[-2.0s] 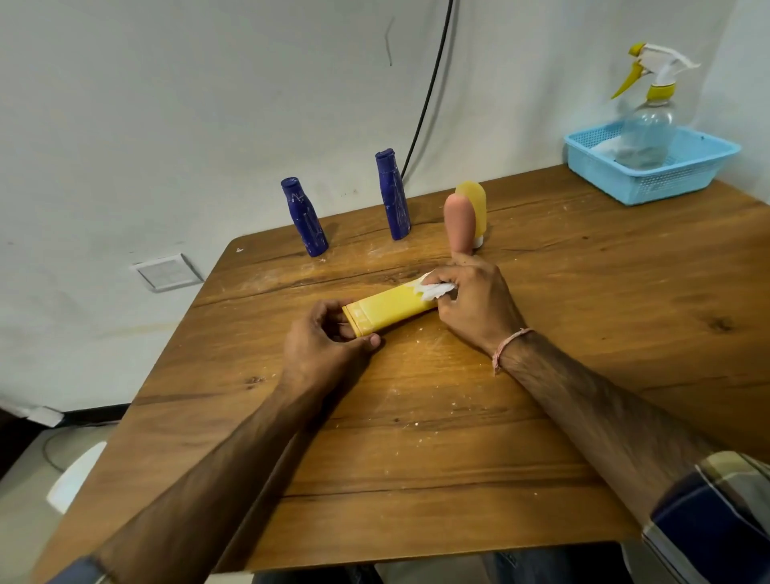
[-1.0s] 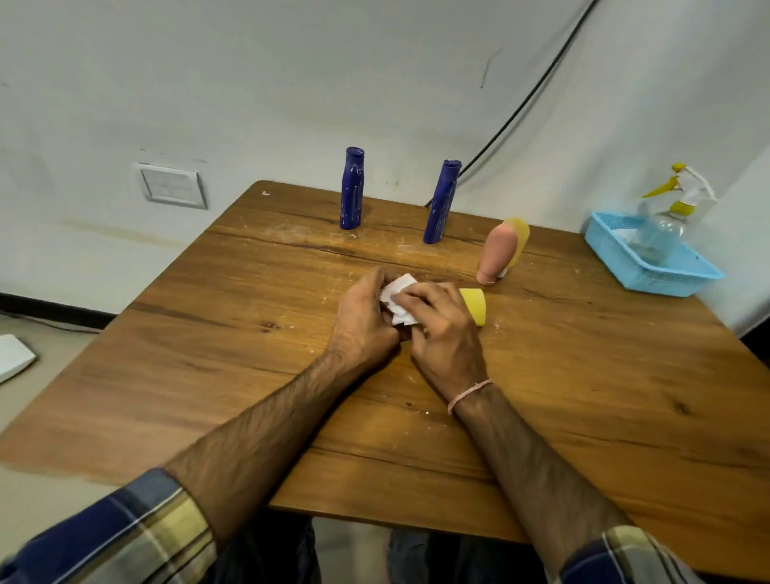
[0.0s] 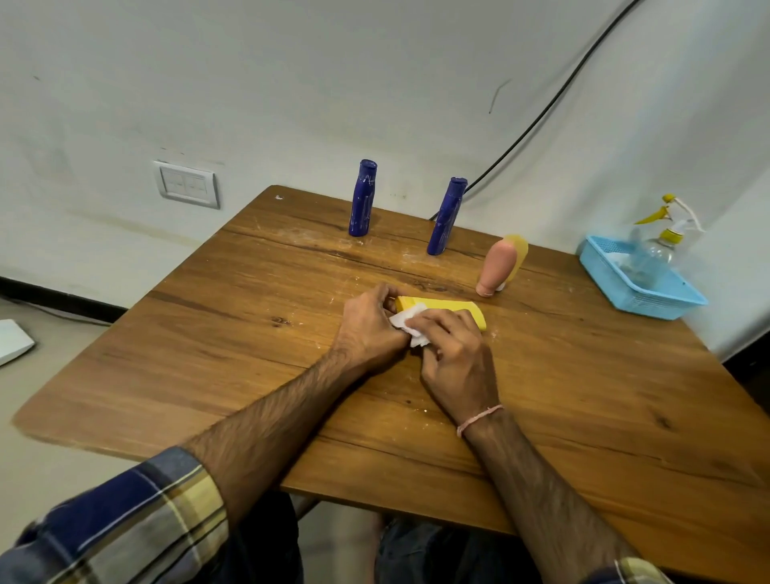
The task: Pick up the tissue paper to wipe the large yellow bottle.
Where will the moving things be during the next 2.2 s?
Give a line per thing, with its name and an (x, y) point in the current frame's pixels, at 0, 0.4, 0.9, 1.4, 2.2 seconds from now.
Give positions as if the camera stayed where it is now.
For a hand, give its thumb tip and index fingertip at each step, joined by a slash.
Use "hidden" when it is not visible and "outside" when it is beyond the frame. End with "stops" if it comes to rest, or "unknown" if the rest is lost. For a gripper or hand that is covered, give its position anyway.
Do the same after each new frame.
large yellow bottle: (440, 311) (440, 314) (449, 309) (446, 334) (447, 328)
white tissue paper: (410, 323) (450, 322) (443, 320) (492, 332) (407, 339)
left hand: (423, 329)/(407, 296) (422, 335)/(408, 294) (410, 327)/(409, 292) (414, 359)/(410, 310) (418, 355)/(410, 294)
right hand: (438, 344)/(416, 319) (464, 339)/(447, 312) (463, 337)/(446, 310) (507, 350)/(494, 324) (436, 357)/(411, 334)

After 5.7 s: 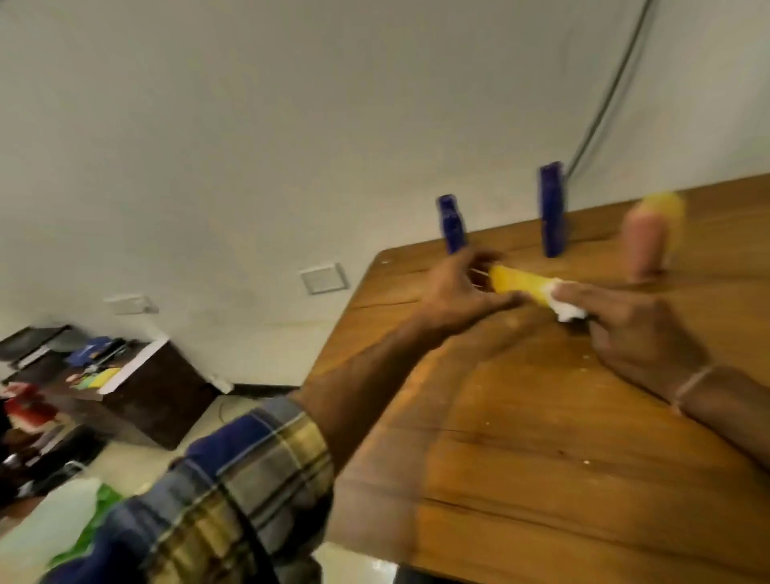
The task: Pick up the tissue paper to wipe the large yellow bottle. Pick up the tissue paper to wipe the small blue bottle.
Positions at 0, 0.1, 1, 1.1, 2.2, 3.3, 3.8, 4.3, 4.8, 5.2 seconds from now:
large yellow bottle: (533, 288) (541, 275) (562, 234) (563, 233) (555, 236) stops
small blue bottle: (452, 225) (452, 225) (452, 225) (452, 225) (488, 308) (586, 348) (574, 356) (583, 356) (566, 354) (563, 349)
white tissue paper: (563, 303) (567, 291) (591, 288) (592, 287) (611, 292) (566, 374) (627, 341) (524, 379) (575, 363) (556, 367)
left hand: (531, 287)/(507, 253) (532, 271)/(510, 242) (559, 211)/(550, 183) (550, 199)/(539, 177) (446, 287)/(444, 286) (544, 386)/(532, 366) (549, 394)/(529, 361) (546, 391)/(529, 365) (544, 379)/(531, 367) (538, 371)/(535, 365)
right hand: (600, 305)/(564, 272) (597, 305)/(567, 274) (612, 292)/(591, 267) (609, 292)/(589, 268) (634, 299)/(610, 276) (624, 397)/(576, 371) (659, 361)/(614, 337) (578, 397)/(532, 378) (605, 389)/(565, 363) (611, 378)/(565, 350)

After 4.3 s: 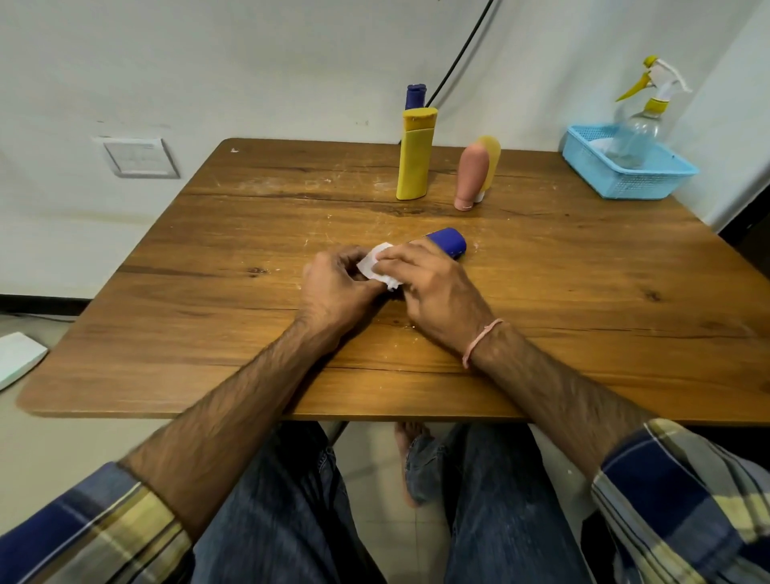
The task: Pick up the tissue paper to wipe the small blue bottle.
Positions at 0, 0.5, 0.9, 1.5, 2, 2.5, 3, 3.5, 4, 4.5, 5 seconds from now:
small blue bottle: (423, 253) (412, 250) (411, 244) (406, 248) (387, 234) (386, 236) (381, 241) (389, 231) (386, 236) (385, 243) (399, 236)
white tissue paper: (379, 265) (419, 254) (404, 258) (423, 233) (396, 234) (411, 194) (390, 222) (359, 253) (412, 224) (394, 222) (354, 252)
left hand: (393, 276)/(383, 257) (393, 267)/(385, 258) (390, 259)/(389, 254) (382, 253)/(383, 256) (373, 239)/(361, 243) (374, 253)/(350, 253) (373, 257)/(357, 253) (375, 257)/(358, 258) (372, 254)/(354, 253) (371, 263)/(353, 250) (362, 259)/(349, 248)
right hand: (417, 280)/(385, 264) (436, 274)/(411, 254) (441, 268)/(413, 245) (442, 259)/(417, 233) (419, 245)/(394, 231) (424, 204)/(413, 193) (416, 233)/(390, 217) (396, 256)/(359, 241) (436, 241)/(413, 219) (412, 245)/(386, 224) (384, 268)/(352, 250)

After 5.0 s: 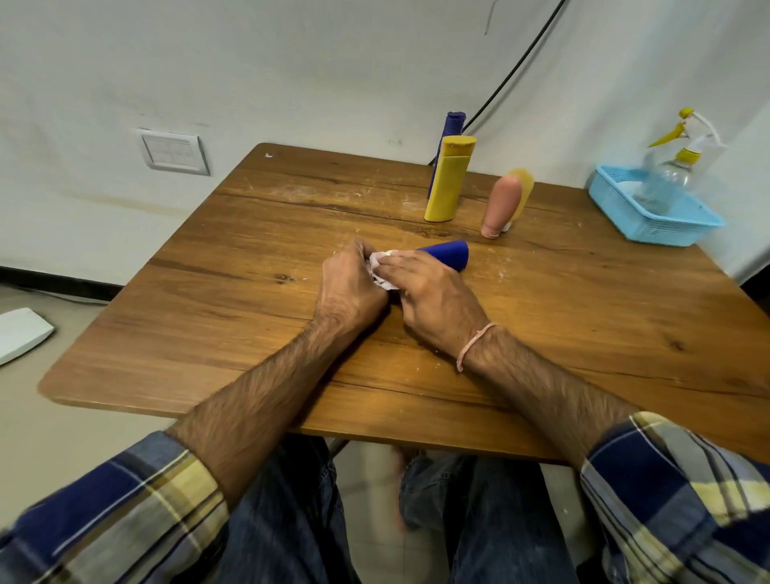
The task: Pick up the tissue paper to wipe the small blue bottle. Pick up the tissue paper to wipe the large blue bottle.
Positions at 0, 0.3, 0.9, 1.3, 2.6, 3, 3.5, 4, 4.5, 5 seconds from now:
small blue bottle: (427, 258) (416, 270) (432, 284) (429, 282) (428, 237) (397, 188) (392, 190) stops
large blue bottle: (448, 134) (448, 134) (448, 134) (448, 134) (448, 134) (448, 134) (448, 134) (448, 134) (448, 133) (485, 170)
white tissue paper: (383, 270) (433, 254) (458, 267) (460, 259) (473, 266) (518, 274) (505, 278) (470, 276) (464, 277) (518, 282)
left hand: (388, 277)/(377, 264) (392, 289)/(378, 252) (416, 299)/(391, 256) (407, 304)/(391, 250) (441, 244)/(408, 166) (416, 157)/(395, 128) (422, 158)/(387, 141) (463, 108)/(451, 91) (463, 105)/(454, 94) (458, 107)/(462, 94)
right hand: (411, 289)/(381, 268) (455, 268)/(436, 245) (467, 281)/(453, 259) (469, 271)/(454, 248) (483, 272)/(464, 248) (529, 260)/(526, 248) (512, 269)/(514, 257) (479, 258)/(476, 252) (476, 258)/(475, 252) (529, 273)/(525, 264)

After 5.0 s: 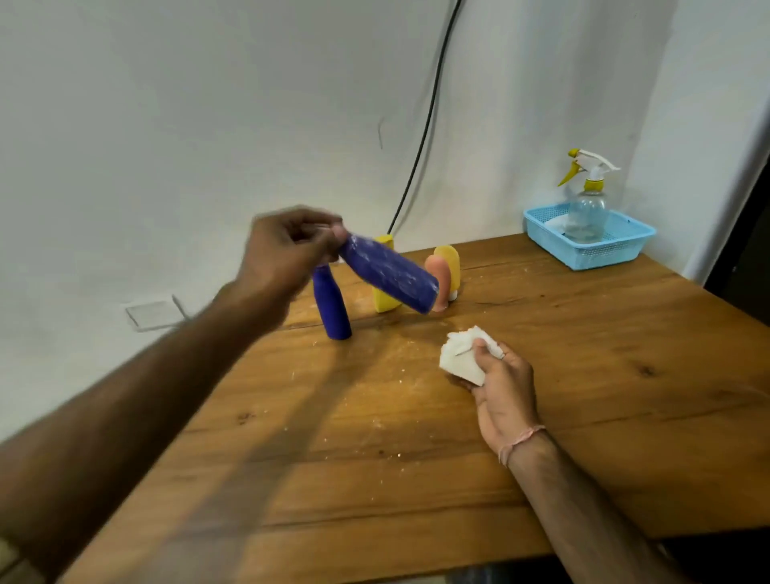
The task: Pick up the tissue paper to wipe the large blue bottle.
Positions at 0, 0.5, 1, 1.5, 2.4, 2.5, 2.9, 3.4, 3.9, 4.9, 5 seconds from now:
large blue bottle: (387, 272) (431, 377) (427, 376) (421, 380) (423, 375) (421, 372) (416, 376) (421, 373) (411, 378) (425, 379) (419, 384)
white tissue paper: (466, 354) (483, 347) (421, 371) (444, 356) (459, 353) (442, 359) (439, 355) (410, 366) (437, 366) (399, 387) (446, 361)
left hand: (340, 234)/(340, 223) (386, 390)/(377, 367) (391, 408)/(379, 381) (391, 402)/(378, 380) (399, 405)/(383, 381) (396, 405)/(380, 382) (394, 406)/(379, 382) (387, 407)/(378, 379) (396, 401)/(372, 370) (403, 406)/(368, 357) (404, 407)/(365, 354)
right hand: (472, 342)/(465, 334) (488, 360)/(474, 336) (444, 394)/(425, 360) (464, 375)/(451, 344) (477, 376)/(467, 342) (446, 391)/(431, 352) (444, 384)/(430, 342) (433, 387)/(413, 349) (454, 387)/(439, 349) (441, 402)/(411, 363) (472, 380)/(452, 341)

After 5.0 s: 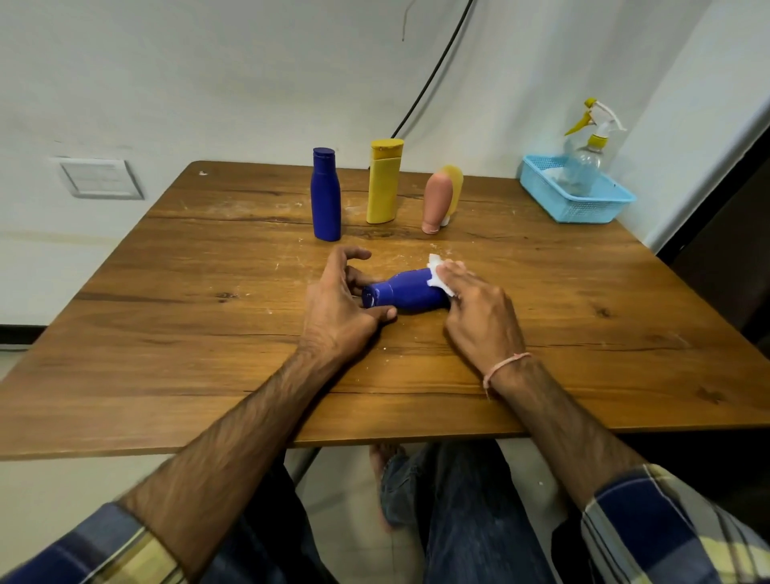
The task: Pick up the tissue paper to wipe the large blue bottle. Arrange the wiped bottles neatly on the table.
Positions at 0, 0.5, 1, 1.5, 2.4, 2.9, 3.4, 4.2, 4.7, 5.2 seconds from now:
large blue bottle: (413, 290) (414, 288) (418, 268) (411, 278) (397, 296) (375, 255) (375, 207) (381, 195) (381, 195) hidden
white tissue paper: (439, 275) (441, 266) (434, 245) (418, 237) (422, 275) (452, 267) (441, 272) (516, 238) (582, 188) (581, 195)
left hand: (394, 309)/(365, 253) (392, 310)/(365, 251) (413, 275)/(396, 227) (428, 247)/(405, 176) (363, 326)/(362, 278) (373, 237)/(342, 188) (383, 181)/(363, 144) (423, 178)/(401, 150) (575, 188)/(555, 173) (577, 181)/(565, 187)
right hand: (460, 296)/(449, 257) (457, 287)/(438, 249) (438, 254)/(428, 230) (456, 273)/(415, 239) (440, 283)/(417, 256) (460, 266)/(456, 249) (443, 272)/(443, 262) (516, 239)/(520, 231) (593, 183)/(607, 177) (591, 183)/(589, 184)

